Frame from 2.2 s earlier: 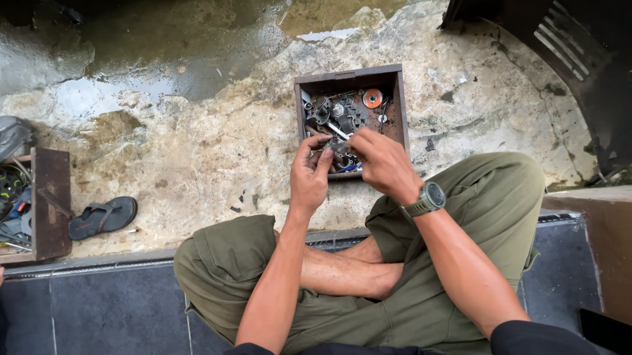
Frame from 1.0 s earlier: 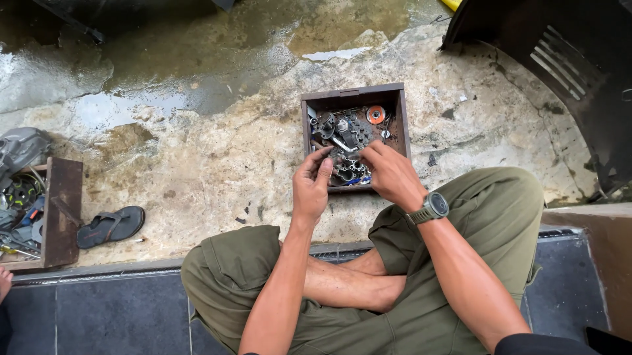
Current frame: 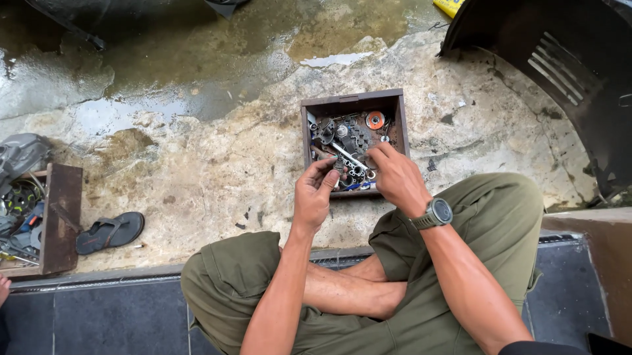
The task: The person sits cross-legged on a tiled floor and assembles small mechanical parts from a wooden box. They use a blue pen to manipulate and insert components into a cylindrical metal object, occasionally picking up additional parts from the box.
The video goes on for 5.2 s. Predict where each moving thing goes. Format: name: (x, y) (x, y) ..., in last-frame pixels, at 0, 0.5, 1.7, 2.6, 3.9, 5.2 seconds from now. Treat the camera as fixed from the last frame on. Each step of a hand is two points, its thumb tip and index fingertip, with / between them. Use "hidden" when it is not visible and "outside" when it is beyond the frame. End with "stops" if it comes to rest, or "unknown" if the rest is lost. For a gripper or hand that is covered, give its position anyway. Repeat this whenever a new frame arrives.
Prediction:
blue-handled pen-like brush: (363, 158) (351, 162) (349, 165) (354, 163) (367, 157) (366, 156)
right hand: (384, 162)/(367, 159) (369, 164)/(354, 158) (368, 165)/(350, 162) (383, 164)/(357, 161) (386, 154)/(368, 150) (377, 156)/(365, 151)

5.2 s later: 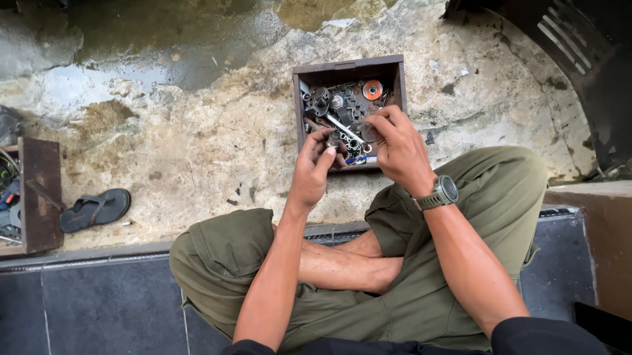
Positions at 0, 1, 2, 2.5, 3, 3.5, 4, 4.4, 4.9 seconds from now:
spark plug: (333, 144) (327, 147) (339, 147) (336, 145) (314, 143) (281, 111) (320, 106) (299, 112) (295, 118)
blue-handled pen-like brush: (363, 128) (349, 136) (351, 140) (354, 137) (363, 130) (312, 115) (351, 89) (352, 93) (354, 98)
left hand: (331, 149)/(334, 133) (316, 141)/(331, 133) (339, 150)/(338, 132) (329, 148)/(328, 134) (307, 143)/(308, 126) (269, 115)/(262, 94) (307, 111)/(307, 86) (283, 120)/(281, 95) (287, 118)/(290, 103)
right hand: (375, 128)/(363, 123) (359, 136)/(352, 132) (359, 138)/(349, 136) (371, 132)/(358, 131) (371, 127)/(362, 129) (319, 128)/(326, 124) (308, 125)/(311, 117) (313, 124)/(316, 113) (346, 116)/(353, 103)

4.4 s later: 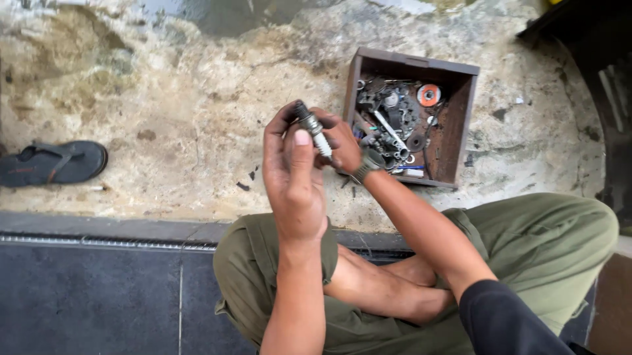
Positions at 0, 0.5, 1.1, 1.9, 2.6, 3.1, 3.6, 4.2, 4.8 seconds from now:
spark plug: (313, 129) (304, 130) (337, 159) (336, 156) (342, 165) (340, 164) (336, 166) stops
blue-handled pen-like brush: (359, 101) (361, 106) (357, 153) (375, 141) (363, 158) (381, 148) (360, 159) (377, 152) (375, 151)
left hand: (297, 137)/(294, 110) (297, 130)/(300, 115) (341, 166)/(338, 146) (337, 166)/(336, 143) (348, 175)/(342, 143) (340, 174)/(336, 150) (343, 173)/(338, 150) (346, 174)/(333, 146) (345, 168)/(325, 146)
right hand: (320, 133)/(323, 122) (353, 124)/(359, 112) (367, 154)/(367, 150) (379, 145)/(385, 141) (370, 159)/(376, 156) (385, 150)/(389, 146) (362, 162)/(367, 157) (369, 157)/(368, 155) (364, 151)/(366, 151)

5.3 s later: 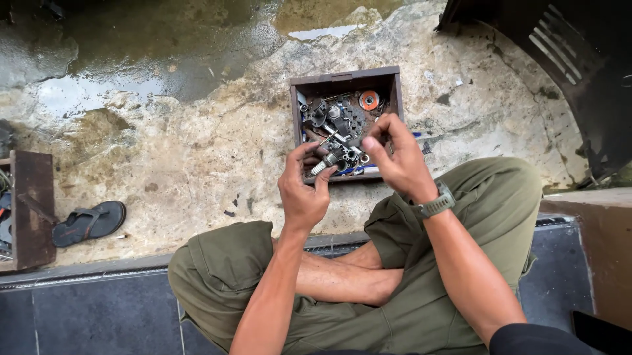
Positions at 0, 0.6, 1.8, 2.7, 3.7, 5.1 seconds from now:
spark plug: (327, 162) (334, 164) (349, 183) (345, 184) (339, 189) (341, 188)
blue-handled pen-like brush: (385, 141) (364, 153) (376, 154) (377, 152) (371, 156) (364, 155)
left hand: (333, 164)/(316, 143) (325, 165)/(338, 162) (344, 171)/(351, 176) (341, 174)/(347, 182) (332, 173)/(339, 187) (332, 168)/(331, 188)
right hand: (370, 140)/(370, 140) (360, 143)/(362, 152) (349, 166)/(362, 174) (357, 160)/(369, 166) (354, 161)/(364, 169) (349, 171)/(361, 178)

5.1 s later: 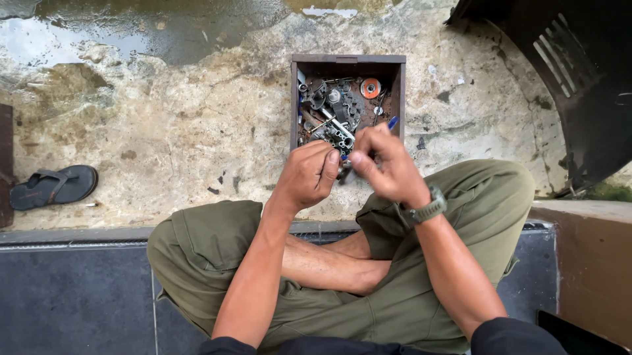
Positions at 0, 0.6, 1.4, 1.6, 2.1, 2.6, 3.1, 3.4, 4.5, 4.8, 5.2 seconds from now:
spark plug: (343, 174) (344, 175) (345, 177) (343, 183) (339, 185) (340, 182) (343, 173) (345, 177) (351, 164) (350, 165) (345, 159)
blue-handled pen-like brush: (369, 141) (367, 143) (369, 143) (367, 143) (366, 145) (368, 145) (371, 142) (375, 140) (383, 140) stops
left hand: (336, 152)/(330, 173) (335, 153)/(327, 176) (338, 152)/(330, 176) (339, 153)/(332, 176) (341, 154)/(335, 177) (344, 152)/(337, 174) (337, 151)/(335, 171) (338, 153)/(336, 172) (350, 158)/(355, 158) (349, 155)/(356, 157) (343, 157)/(348, 154)
right hand: (352, 156)/(363, 165) (350, 157)/(361, 167) (355, 154)/(363, 163) (348, 161)/(356, 173) (345, 168)/(357, 176) (347, 163)/(356, 172) (351, 156)/(363, 165) (355, 151)/(365, 161) (362, 145)/(368, 155) (359, 150)/(370, 162) (367, 140)/(377, 151)

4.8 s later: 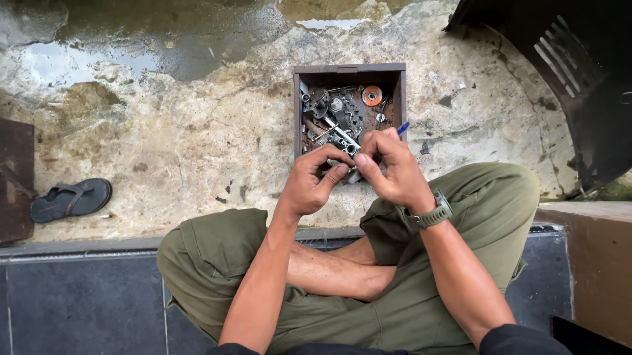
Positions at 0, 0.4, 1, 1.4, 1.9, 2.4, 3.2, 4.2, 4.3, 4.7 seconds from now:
spark plug: (349, 172) (343, 166) (344, 169) (342, 172) (340, 166) (337, 164) (334, 153) stops
left hand: (347, 162)/(354, 163) (341, 163)/(346, 161) (337, 161)/(344, 159) (339, 163)/(347, 162) (335, 157)/(344, 157) (334, 158)/(339, 156) (334, 157)/(328, 125) (330, 155)/(325, 128) (333, 154)/(328, 126) (333, 155)/(330, 124)
right hand: (357, 157)/(368, 168) (365, 147)/(375, 157) (361, 154)/(368, 161) (353, 157)/(360, 167) (361, 151)/(366, 161) (365, 143)/(371, 152) (355, 152)/(361, 161) (373, 137)/(374, 149) (360, 148)/(365, 161) (360, 145)/(362, 155)

